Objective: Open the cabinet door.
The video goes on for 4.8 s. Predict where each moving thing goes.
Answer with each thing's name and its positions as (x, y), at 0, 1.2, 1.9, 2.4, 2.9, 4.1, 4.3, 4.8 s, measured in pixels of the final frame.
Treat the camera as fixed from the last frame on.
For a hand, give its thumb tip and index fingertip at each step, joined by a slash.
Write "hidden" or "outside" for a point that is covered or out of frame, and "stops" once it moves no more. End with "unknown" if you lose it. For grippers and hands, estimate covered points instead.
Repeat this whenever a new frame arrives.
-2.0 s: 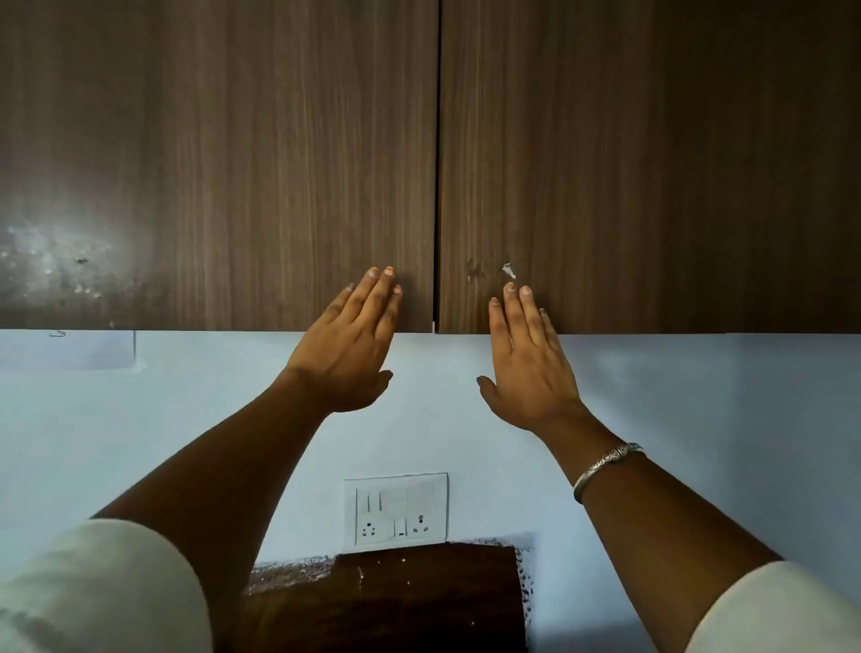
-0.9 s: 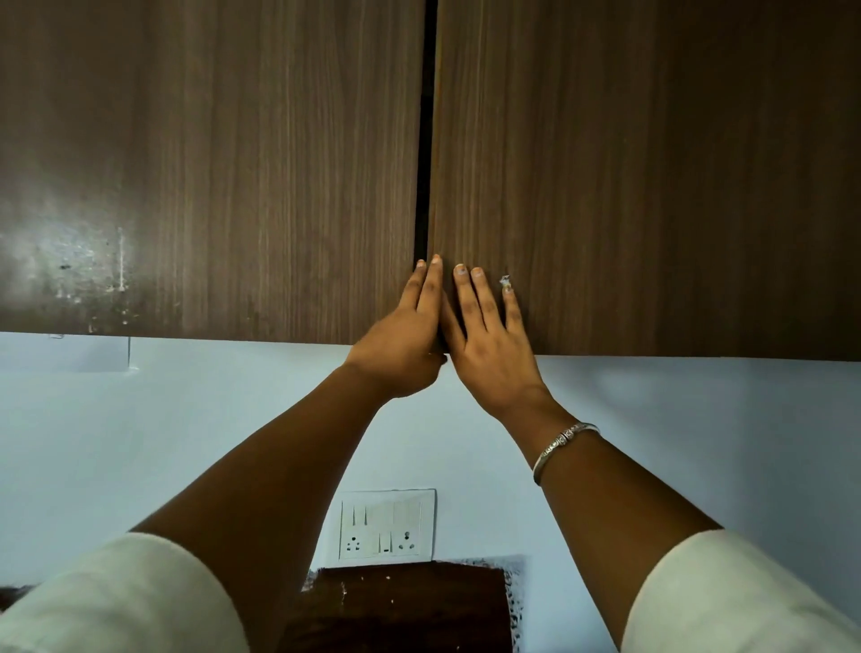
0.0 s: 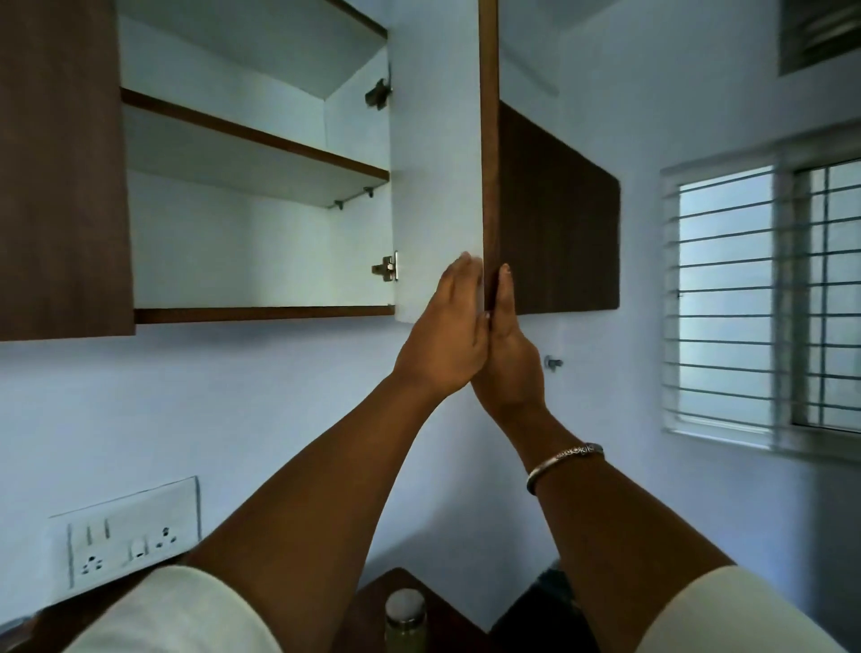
brown wooden cabinet door: (443, 155) (398, 221) (398, 221) (398, 221) (398, 221) hidden hidden hidden
brown wooden cabinet door: (62, 168) (62, 168) (62, 168) outside outside hidden hidden hidden
left hand: (494, 307)/(480, 249) (510, 377)/(508, 308) (122, 381)/(149, 306) (133, 331)/(147, 307) (123, 319)/(136, 298) unknown
right hand: (455, 319)/(496, 269) (499, 372)/(515, 303) (138, 353)/(182, 302) (137, 327)/(118, 330) (124, 340)/(112, 339) unknown

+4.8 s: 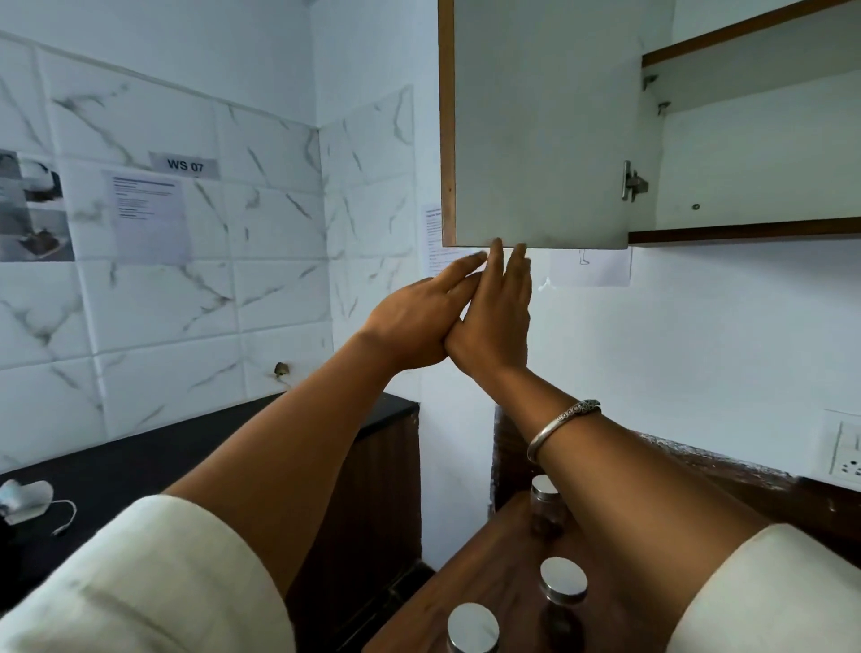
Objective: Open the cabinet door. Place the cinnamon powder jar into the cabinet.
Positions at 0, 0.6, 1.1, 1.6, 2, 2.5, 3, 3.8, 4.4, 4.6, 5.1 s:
steel-lidded glass jar labelled Cinnamon: (472, 635) (472, 635) (472, 635) (490, 629) (515, 603) outside outside outside (830, 479) (789, 374) (743, 191)
left hand: (456, 328)/(488, 268) (469, 569)/(476, 495) outside/(447, 604) outside/(446, 601) outside/(481, 569) outside/(551, 607) outside/(650, 591) outside/(794, 566) (819, 547)/(750, 453) (773, 425)/(729, 355) (726, 225)/(712, 186)
right hand: (459, 307)/(499, 239) (458, 530)/(484, 483) outside/(502, 606) outside/(506, 618) (503, 618)/(542, 583) (592, 652)/(581, 642) outside/(706, 633) outside (821, 563)/outside (773, 440)/(840, 361) (724, 235)/(786, 166)

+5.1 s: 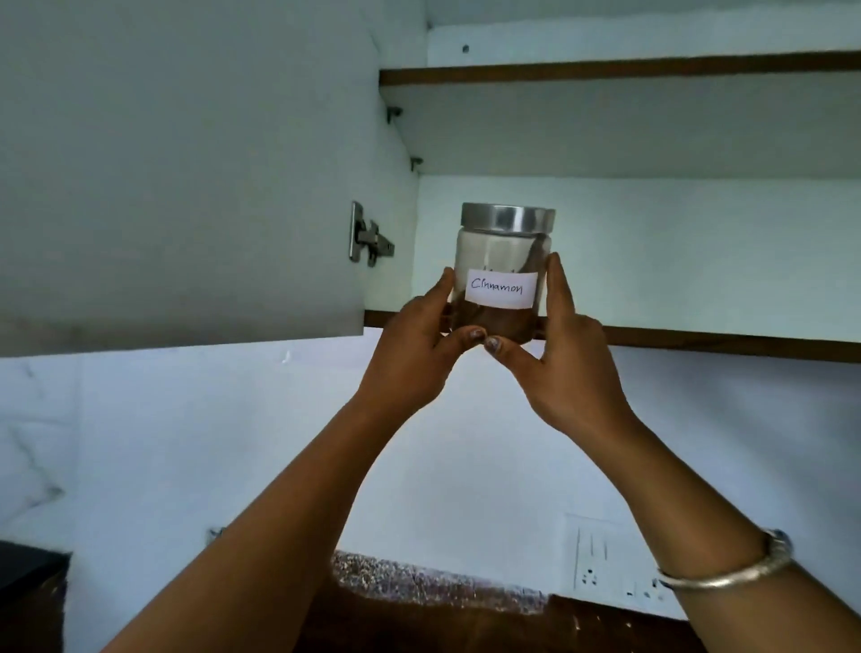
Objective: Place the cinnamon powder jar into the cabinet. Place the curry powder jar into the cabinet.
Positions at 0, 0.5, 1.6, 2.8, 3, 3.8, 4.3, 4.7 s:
steel-lidded glass jar labelled Cinnamon: (500, 273) (437, 270) (427, 271) stops
left hand: (480, 321)/(463, 260) (422, 296)/(413, 281) (459, 412)/(442, 346) unknown
right hand: (479, 338)/(547, 248) (438, 306)/(468, 311) (448, 435)/(469, 351) unknown

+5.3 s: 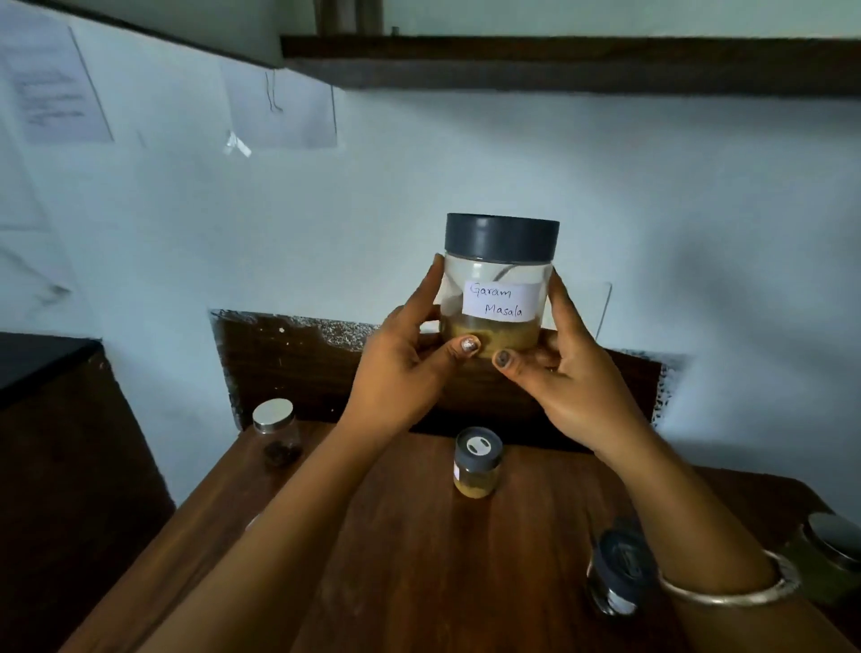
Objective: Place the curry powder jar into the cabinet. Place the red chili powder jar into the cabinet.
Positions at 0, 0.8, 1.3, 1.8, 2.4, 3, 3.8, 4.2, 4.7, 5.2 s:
grey-lidded jar labelled Garam Masala: (495, 287) outside outside outside stops
steel-lidded jar of red chilli powder: outside outside outside outside outside outside outside outside outside (609, 641)
left hand: (473, 339)/(434, 248) outside (430, 51)/outside (428, 52)/outside (428, 87)/(394, 6) (519, 339)/(529, 258) outside outside outside/(620, 590) outside/(558, 548)
right hand: (487, 355)/(541, 262) (441, 26)/outside (437, 23)/(479, 11) (426, 33)/(455, 33) (417, 50)/(462, 3) (511, 310)/(533, 258) outside outside outside/(692, 616) outside/(645, 583)

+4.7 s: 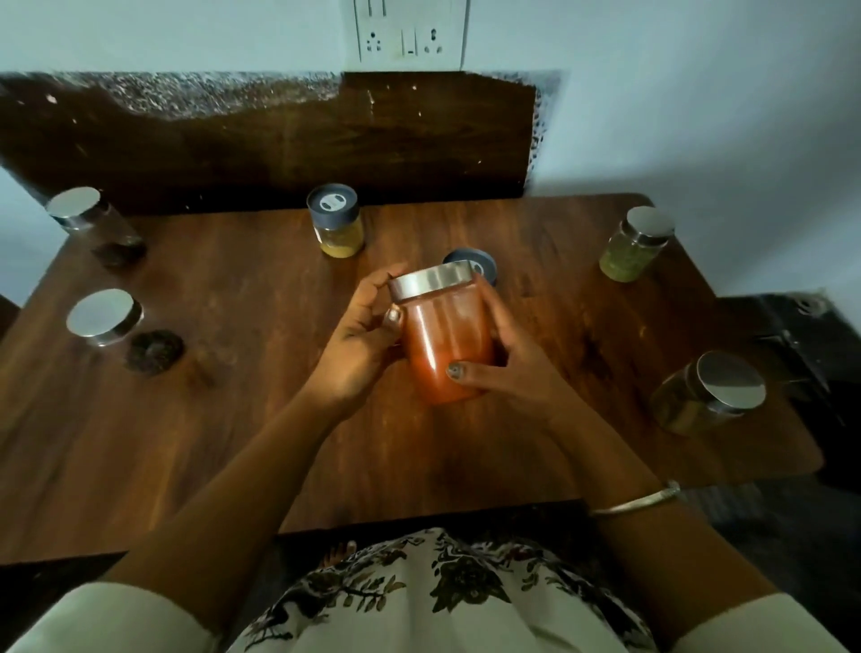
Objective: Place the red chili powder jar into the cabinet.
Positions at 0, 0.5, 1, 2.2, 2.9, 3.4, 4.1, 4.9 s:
steel-lidded jar of red chilli powder: (445, 333) (368, 296) (349, 276) outside hidden hidden outside hidden
left hand: (420, 306)/(408, 269) (368, 306)/(343, 242) (370, 303)/(345, 235) (231, 27)/outside unknown
right hand: (442, 369)/(467, 275) (382, 338)/(419, 252) (338, 344)/(393, 227) (222, 3)/outside unknown

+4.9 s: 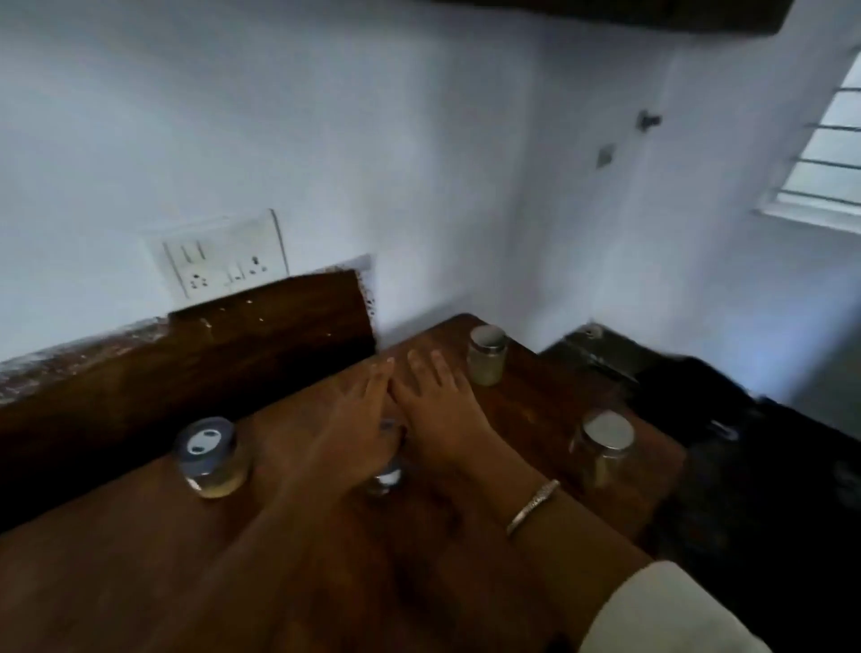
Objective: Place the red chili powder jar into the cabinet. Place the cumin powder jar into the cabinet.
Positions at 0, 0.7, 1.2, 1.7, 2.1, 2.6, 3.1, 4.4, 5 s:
steel-lidded glass jar labelled Cinnamon: (599, 448) (599, 448) (575, 437) (482, 429) (415, 432) (370, 419) (303, 406) outside outside
left hand: (403, 418)/(389, 360) (610, 467)/(595, 401) (605, 471)/(545, 401) (526, 459)/(447, 382) (459, 492)/(347, 398) (382, 495)/(312, 408) (328, 492)/(244, 401) outside outside
right hand: (387, 427)/(384, 360) (601, 460)/(596, 412) (577, 446)/(590, 409) (520, 433)/(494, 388) (418, 460)/(426, 389) (375, 495)/(397, 374) (350, 496)/(333, 361) outside outside

